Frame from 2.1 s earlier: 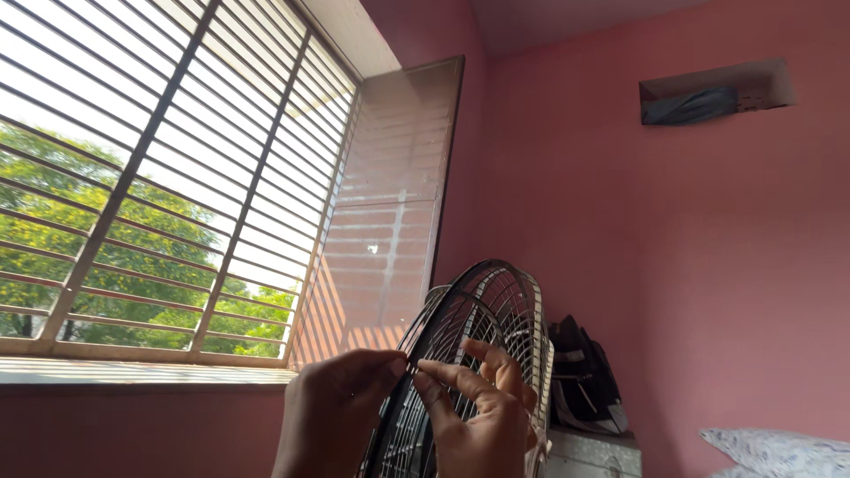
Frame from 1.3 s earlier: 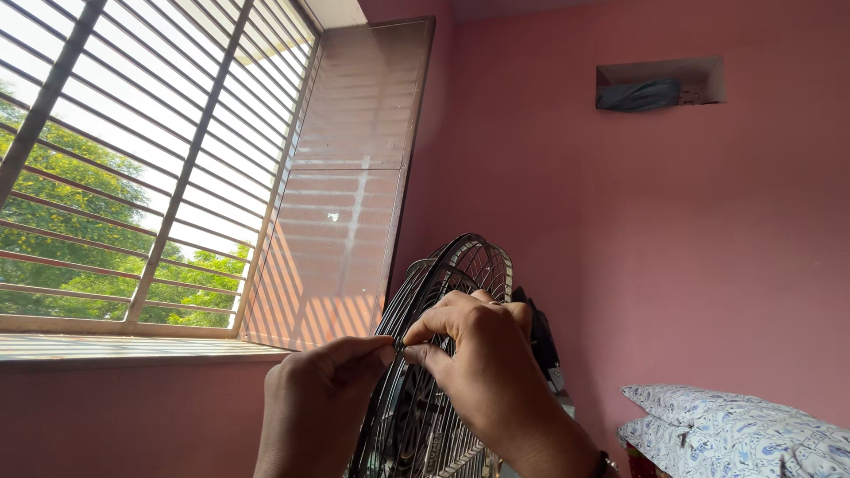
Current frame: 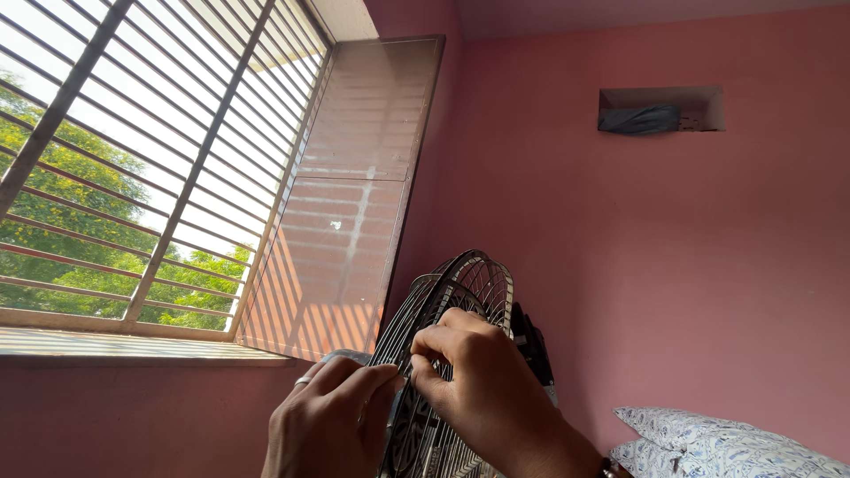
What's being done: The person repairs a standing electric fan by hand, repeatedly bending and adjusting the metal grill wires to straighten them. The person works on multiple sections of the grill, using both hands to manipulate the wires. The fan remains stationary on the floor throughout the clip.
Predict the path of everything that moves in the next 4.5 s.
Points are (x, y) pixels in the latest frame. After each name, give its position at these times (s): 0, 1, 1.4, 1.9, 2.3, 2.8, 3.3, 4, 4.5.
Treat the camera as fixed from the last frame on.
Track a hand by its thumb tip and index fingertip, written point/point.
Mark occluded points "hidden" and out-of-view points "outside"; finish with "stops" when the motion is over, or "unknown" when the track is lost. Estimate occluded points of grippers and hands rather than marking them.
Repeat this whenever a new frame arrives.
left hand: (395, 380)/(394, 365) (404, 360)/(398, 357) (406, 360)/(399, 361) (407, 358)/(400, 355) (401, 355)/(395, 346) (397, 360)/(386, 357) (397, 366)/(387, 366) (399, 357)/(384, 359) (400, 359)/(383, 357)

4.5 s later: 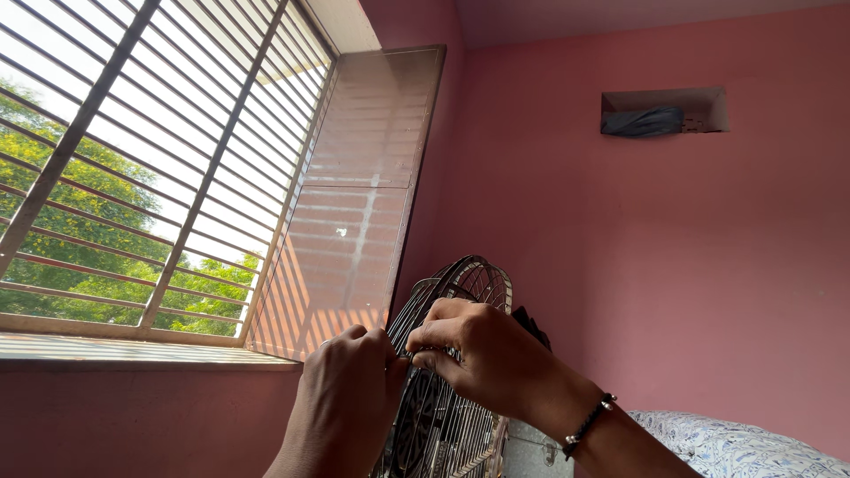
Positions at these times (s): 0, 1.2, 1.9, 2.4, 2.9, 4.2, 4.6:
left hand: (405, 362)/(389, 359) (397, 361)/(385, 359) (391, 362)/(386, 362) (392, 359)/(386, 361) (394, 362)/(388, 359) (399, 335)/(401, 316) (397, 341)/(401, 327)
right hand: (415, 364)/(409, 352) (412, 363)/(405, 349) (410, 367)/(405, 330) (411, 364)/(418, 345) (405, 363)/(396, 337) (416, 346)/(403, 323) (411, 352)/(401, 331)

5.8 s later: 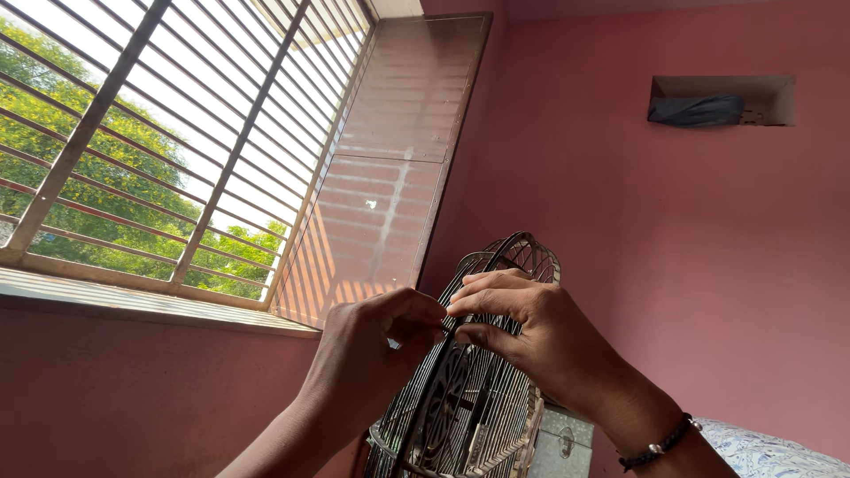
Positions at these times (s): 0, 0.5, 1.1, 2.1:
left hand: (435, 331)/(439, 316) (433, 334)/(438, 321) (437, 332)/(447, 321) (452, 366)/(438, 317)
right hand: (458, 336)/(442, 309) (457, 339)/(442, 312) (461, 336)/(444, 309) (449, 310)/(454, 295)

